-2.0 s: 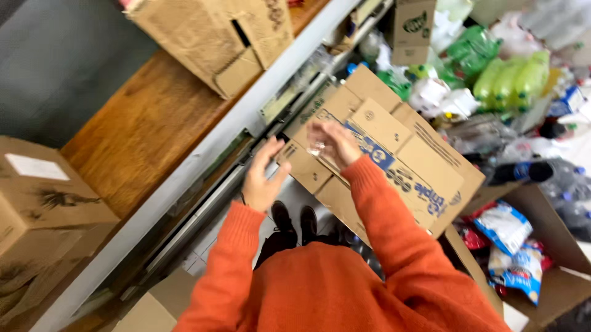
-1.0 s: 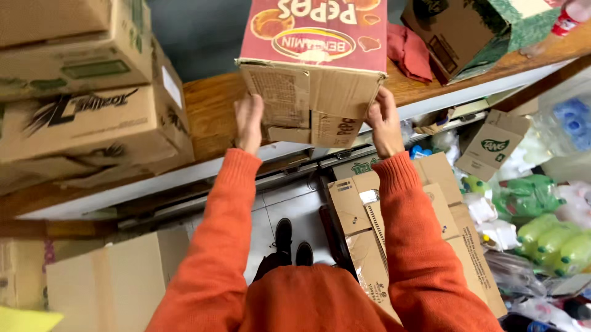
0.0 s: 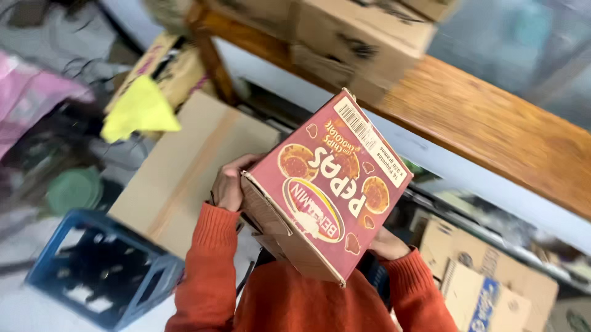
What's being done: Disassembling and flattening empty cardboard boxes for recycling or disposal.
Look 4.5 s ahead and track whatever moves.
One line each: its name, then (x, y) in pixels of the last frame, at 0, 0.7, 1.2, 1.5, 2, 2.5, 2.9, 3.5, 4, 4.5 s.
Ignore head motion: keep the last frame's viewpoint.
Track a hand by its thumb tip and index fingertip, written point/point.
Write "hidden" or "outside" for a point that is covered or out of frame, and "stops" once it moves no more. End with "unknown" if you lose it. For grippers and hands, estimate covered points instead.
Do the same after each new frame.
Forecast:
red Pepas cookie cardboard box: (323, 189) (192, 172) (182, 164) (178, 163) (186, 157) (177, 166) (160, 167) (168, 166) (116, 138) (131, 142)
left hand: (224, 166)/(266, 157) (174, 144)/(168, 127) (182, 162)/(158, 136) (163, 154)/(158, 141) (132, 180)/(99, 166) (96, 191)/(96, 205) (60, 239)/(116, 221) (105, 215)/(123, 207) (65, 216)/(84, 207) (137, 167)/(69, 188)
right hand: (392, 191)/(356, 182) (253, 146)/(249, 163) (193, 170)/(194, 114) (193, 138)/(187, 98) (213, 108)/(207, 101) (229, 98)/(228, 89) (167, 72)/(195, 106) (213, 92)/(211, 111) (169, 88)/(172, 92) (164, 133)/(180, 77)

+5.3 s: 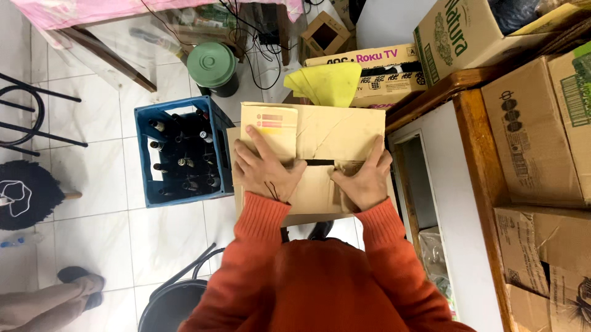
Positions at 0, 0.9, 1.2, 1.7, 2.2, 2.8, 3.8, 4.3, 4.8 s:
red Pepas cookie cardboard box: (312, 159) (321, 164) (326, 173) (266, 161) (282, 177) (268, 190) outside outside outside
left hand: (293, 160)/(247, 126) (255, 144)/(252, 129) (245, 172)/(244, 161) (172, 137)/(174, 128) (262, 195)/(268, 203) (248, 215)/(236, 210) outside outside outside
right hand: (335, 176)/(384, 136) (399, 168)/(395, 150) (401, 168)/(397, 163) (377, 203)/(360, 195) (313, 235)/(292, 221) (352, 180)/(351, 191) (213, 215)/(205, 210) outside outside

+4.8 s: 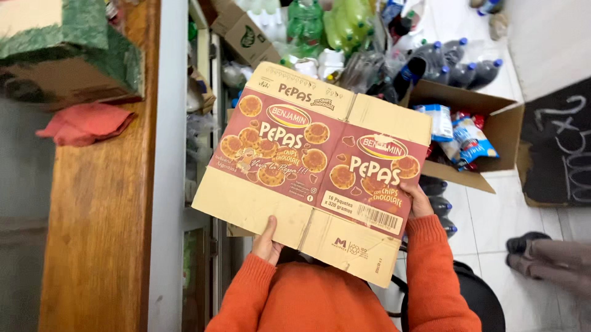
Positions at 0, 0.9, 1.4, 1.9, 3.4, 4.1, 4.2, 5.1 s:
red Pepas cookie cardboard box: (316, 168) (299, 165) (257, 186) (257, 186) hidden hidden hidden hidden
left hand: (274, 216)/(276, 214) (272, 231)/(274, 229) (224, 282)/(190, 295) outside outside outside outside outside
right hand: (396, 183)/(399, 169) (317, 181)/(326, 161) (215, 285)/(196, 282) outside outside outside outside outside

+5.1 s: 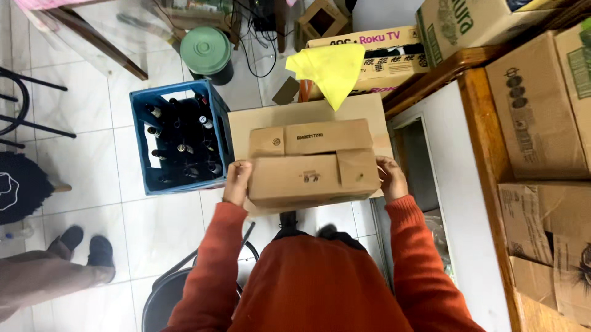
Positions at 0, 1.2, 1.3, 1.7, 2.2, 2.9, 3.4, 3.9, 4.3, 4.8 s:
brown cardboard box with green Mogul logo: (312, 164) (313, 159) (315, 160) (315, 154) (316, 142) (309, 137) (316, 139) (337, 130) (324, 133) (310, 151)
left hand: (243, 161)/(246, 161) (285, 158)/(248, 149) (281, 158)/(249, 150) (246, 148)/(252, 155) (218, 132)/(242, 137) (303, 141)/(242, 124) (265, 148)/(241, 127) (299, 170)/(299, 162) (293, 187)/(304, 177) (286, 186)/(285, 163)
right hand: (385, 165)/(378, 159) (341, 155)/(361, 132) (350, 153)/(361, 132) (381, 136)/(376, 134) (403, 111)/(382, 122) (335, 144)/(373, 117) (358, 145)/(378, 120) (398, 121)/(387, 115) (382, 164)/(379, 154) (360, 177)/(371, 183)

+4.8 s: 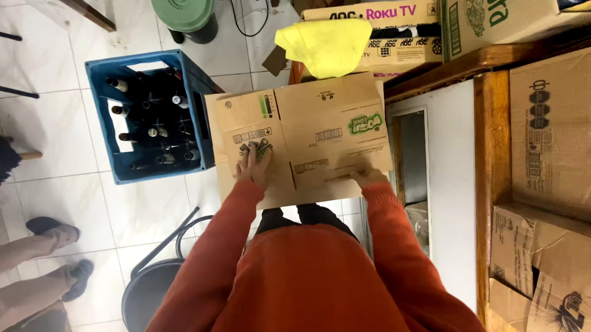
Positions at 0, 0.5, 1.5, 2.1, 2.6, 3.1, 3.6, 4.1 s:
brown cardboard box with green Mogul logo: (300, 140) (297, 138) (304, 151) (304, 152) (294, 147) (293, 147) (286, 156) (302, 146)
left hand: (272, 178)/(273, 153) (268, 173)/(271, 141) (237, 163)/(226, 154) (220, 178)/(226, 170) (273, 176)/(252, 149) (258, 167)/(232, 148) (234, 173)/(210, 173) (219, 149)/(205, 151)
right hand: (351, 172)/(362, 178) (329, 159)/(339, 120) (364, 151)/(376, 139) (384, 152)/(384, 140) (332, 166)/(350, 134) (346, 163)/(365, 142) (344, 160)/(372, 149) (375, 162)/(391, 157)

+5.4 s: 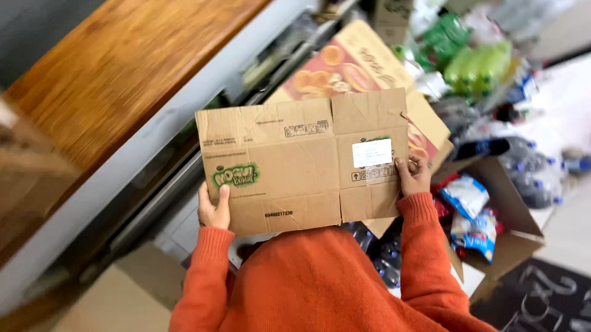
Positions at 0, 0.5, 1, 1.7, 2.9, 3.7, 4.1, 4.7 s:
brown cardboard box with green Mogul logo: (305, 161) (390, 121) (382, 119) (366, 125) hidden hidden hidden hidden
left hand: (226, 184)/(211, 179) (328, 93)/(313, 63) (337, 146)/(336, 119) (258, 158)/(237, 130) outside outside outside outside
right hand: (398, 159)/(408, 154) (421, 181)/(441, 186) (404, 168)/(431, 174) (248, 152)/(240, 129) outside (29, 205)/(41, 188) (78, 324)/(113, 293) (83, 328)/(87, 325)

